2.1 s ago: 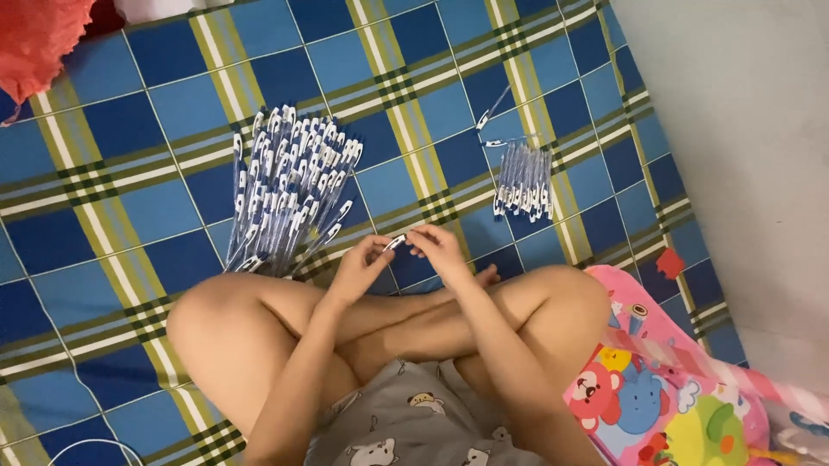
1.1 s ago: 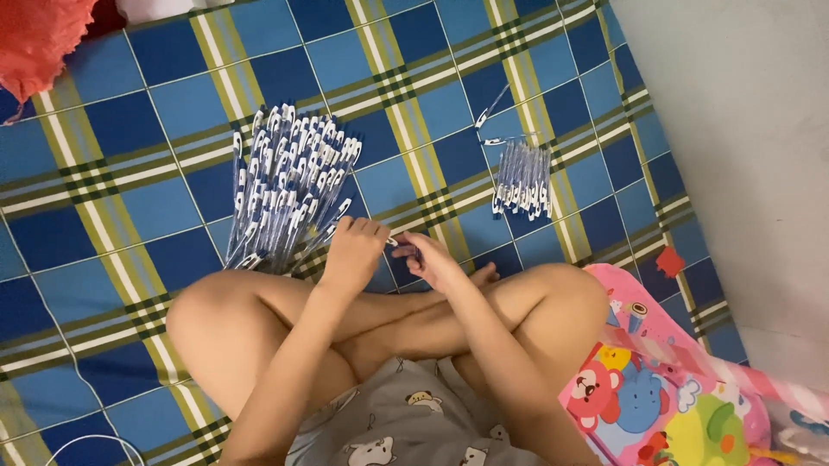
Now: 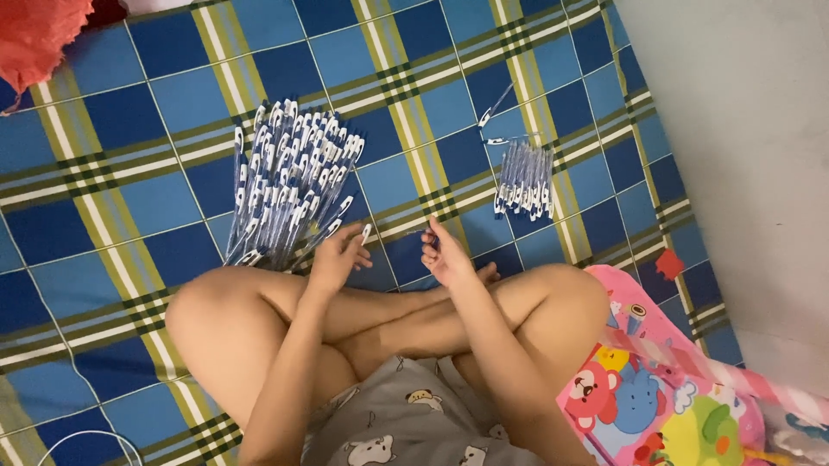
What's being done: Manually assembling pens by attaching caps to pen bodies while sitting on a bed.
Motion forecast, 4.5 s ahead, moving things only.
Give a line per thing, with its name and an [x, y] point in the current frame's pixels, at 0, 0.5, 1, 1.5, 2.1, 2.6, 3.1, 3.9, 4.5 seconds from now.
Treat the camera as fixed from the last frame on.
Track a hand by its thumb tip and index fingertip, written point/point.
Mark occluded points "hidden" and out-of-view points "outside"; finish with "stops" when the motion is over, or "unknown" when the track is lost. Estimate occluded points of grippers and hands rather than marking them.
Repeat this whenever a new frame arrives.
clear pen with white and blue cap: [360, 246] [369, 244] [375, 246] [388, 251] [382, 253] [386, 256] [387, 255] [392, 263] [520, 181]
left hand: [360, 237]/[361, 228] [375, 243]/[377, 234] [381, 251]/[383, 241] [391, 257]/[393, 246] [386, 253]/[394, 247] [387, 255]/[394, 252] [388, 253]/[397, 250] [391, 268]/[399, 255] [330, 229]/[330, 234]
right hand: [430, 214]/[428, 231] [437, 213]/[435, 228] [404, 231]/[401, 226] [419, 225]/[412, 221] [411, 235]/[415, 265] [414, 246]/[409, 251] [415, 245]/[411, 240] [399, 265]/[401, 273] [515, 192]/[522, 212]

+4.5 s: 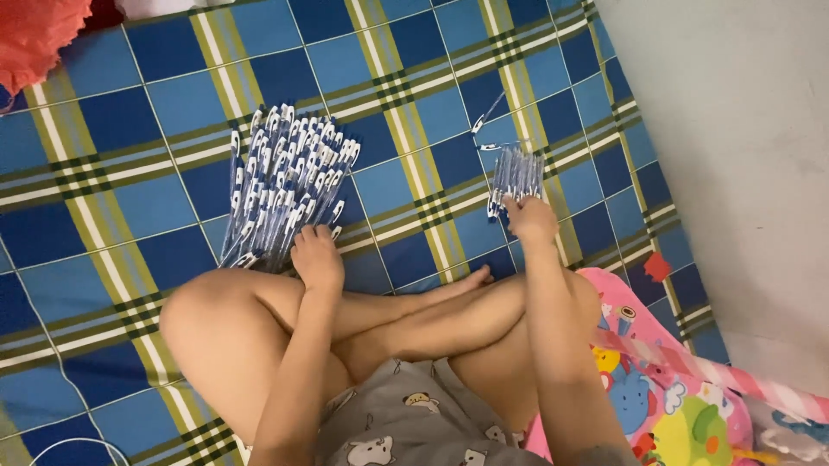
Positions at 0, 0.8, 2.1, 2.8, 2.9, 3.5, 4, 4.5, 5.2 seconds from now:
clear pen with white and blue cap: [320, 246] [381, 247] [375, 230] [354, 239] [350, 239] [357, 244] [366, 251] [381, 254] [385, 260]
left hand: [324, 233]/[324, 238] [385, 252]/[388, 243] [380, 233]/[382, 234] [357, 242]/[362, 227] [351, 238]/[356, 223] [364, 244]/[367, 232] [374, 254]/[376, 241] [384, 257]/[389, 245] [386, 264]/[395, 255]
right hand: [506, 196]/[513, 215] [401, 231]/[404, 229] [408, 232]/[404, 236] [436, 217]/[431, 220] [438, 213]/[433, 219] [442, 210]/[438, 223] [423, 220]/[421, 226] [420, 224]/[409, 219] [399, 243]/[408, 277]

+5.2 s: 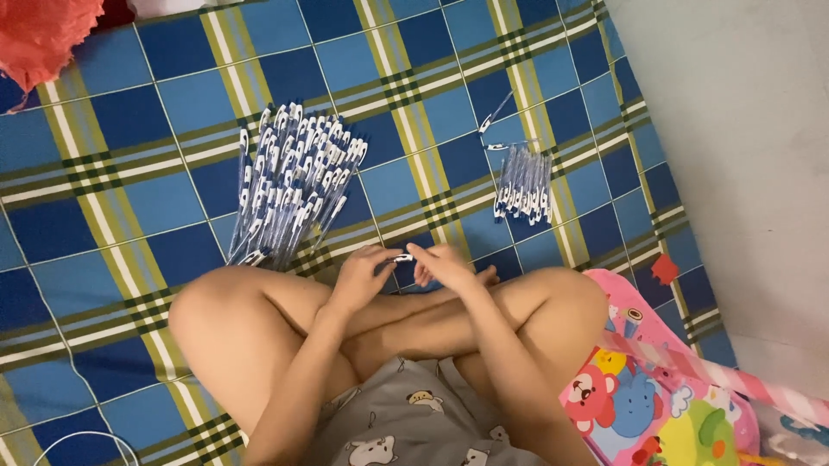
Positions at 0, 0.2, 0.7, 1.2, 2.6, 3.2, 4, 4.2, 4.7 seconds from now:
clear pen with white and blue cap: [392, 260] [395, 265] [536, 187] hidden hidden hidden hidden hidden hidden
clear pen with white and blue cap: [330, 221] [330, 221] [331, 225] [373, 236] [392, 243] [370, 232] [364, 248] [366, 247] [375, 249]
left hand: [393, 263]/[402, 255] [400, 268]/[406, 257] [339, 232]/[329, 219] [374, 247]/[372, 233] [392, 246]/[393, 244] [372, 231]/[370, 230] [363, 244]/[362, 230] [366, 243]/[366, 230] [378, 253]/[384, 238]
right hand: [406, 243]/[414, 277] [407, 264]/[411, 272] [532, 203]/[537, 210] [456, 209]/[458, 208] [413, 226]/[404, 239] [425, 226]/[420, 225] [433, 220]/[429, 229] [438, 218]/[435, 226] [446, 215]/[443, 224]

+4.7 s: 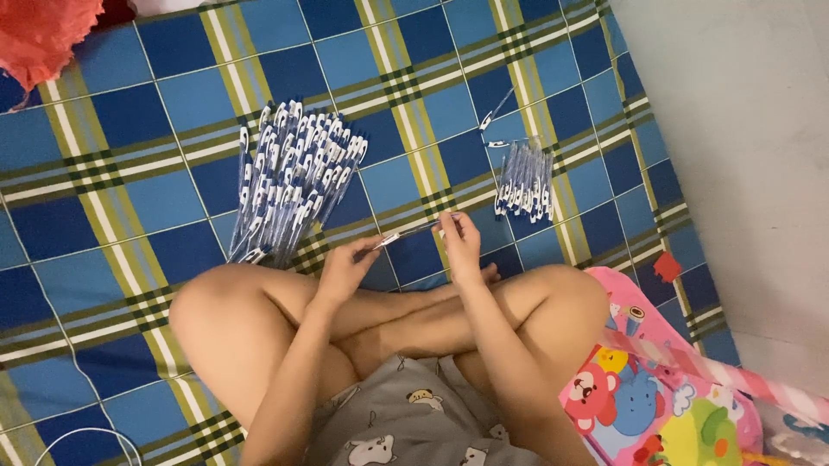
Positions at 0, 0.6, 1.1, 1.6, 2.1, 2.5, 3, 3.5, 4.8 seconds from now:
clear pen with white and blue cap: [374, 247] [380, 245] [384, 248] [384, 252] [393, 268] [513, 195] [533, 184] hidden hidden
clear pen with white and blue cap: hidden hidden hidden hidden hidden hidden [326, 215] [385, 225] [390, 245]
left hand: [377, 251]/[383, 237] [376, 250]/[386, 237] [382, 251]/[388, 242] [381, 254]/[390, 245] [392, 270]/[402, 265] [346, 229]/[341, 213] [335, 226]/[337, 218] [381, 249]/[384, 230] [394, 245]/[395, 237]
right hand: [446, 213]/[442, 222] [422, 224]/[411, 225] [422, 225]/[413, 221] [405, 244]/[402, 248] [400, 271]/[402, 277] [501, 210]/[501, 207] [526, 203]/[535, 209] [447, 213]/[446, 209] [458, 210]/[454, 199]

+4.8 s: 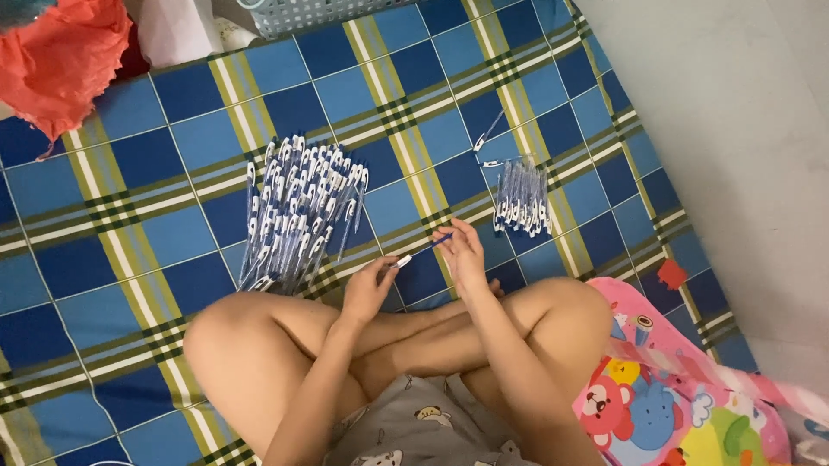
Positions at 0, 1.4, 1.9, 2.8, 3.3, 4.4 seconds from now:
clear pen with white and blue cap: [392, 268] [392, 243] [367, 248] [373, 262] [381, 272] [387, 274]
left hand: [396, 267]/[397, 260] [396, 245]/[398, 246] [370, 249]/[373, 242] [382, 260]/[381, 254] [389, 274]/[388, 265] [393, 278]/[392, 266]
right hand: [457, 230]/[452, 220] [426, 242]/[419, 248] [441, 233]/[436, 233] [443, 232]/[442, 246] [437, 233]/[440, 248] [419, 244]/[411, 236]

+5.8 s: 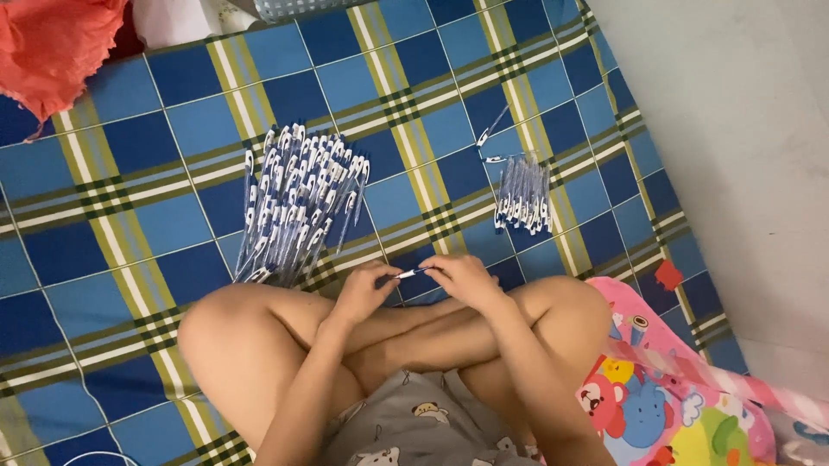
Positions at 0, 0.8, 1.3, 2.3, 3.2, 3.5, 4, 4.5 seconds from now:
clear pen with white and blue cap: [396, 277] [512, 212] hidden hidden hidden hidden hidden hidden
clear pen with white and blue cap: [346, 219] [345, 220] [385, 241] [398, 269] [388, 258] [385, 253] [357, 244] [365, 258]
left hand: [399, 281]/[404, 274] [344, 241]/[340, 227] [379, 267]/[381, 248] [400, 272]/[401, 269] [385, 259]/[387, 257] [385, 252]/[384, 255] [352, 249]/[356, 243] [371, 254]/[372, 249]
right hand: [427, 268]/[422, 267] [502, 230]/[507, 227] [442, 233]/[443, 232] [412, 242]/[411, 239] [416, 240]/[404, 248] [413, 243]/[402, 252] [424, 239]/[420, 236] [433, 234]/[430, 245]

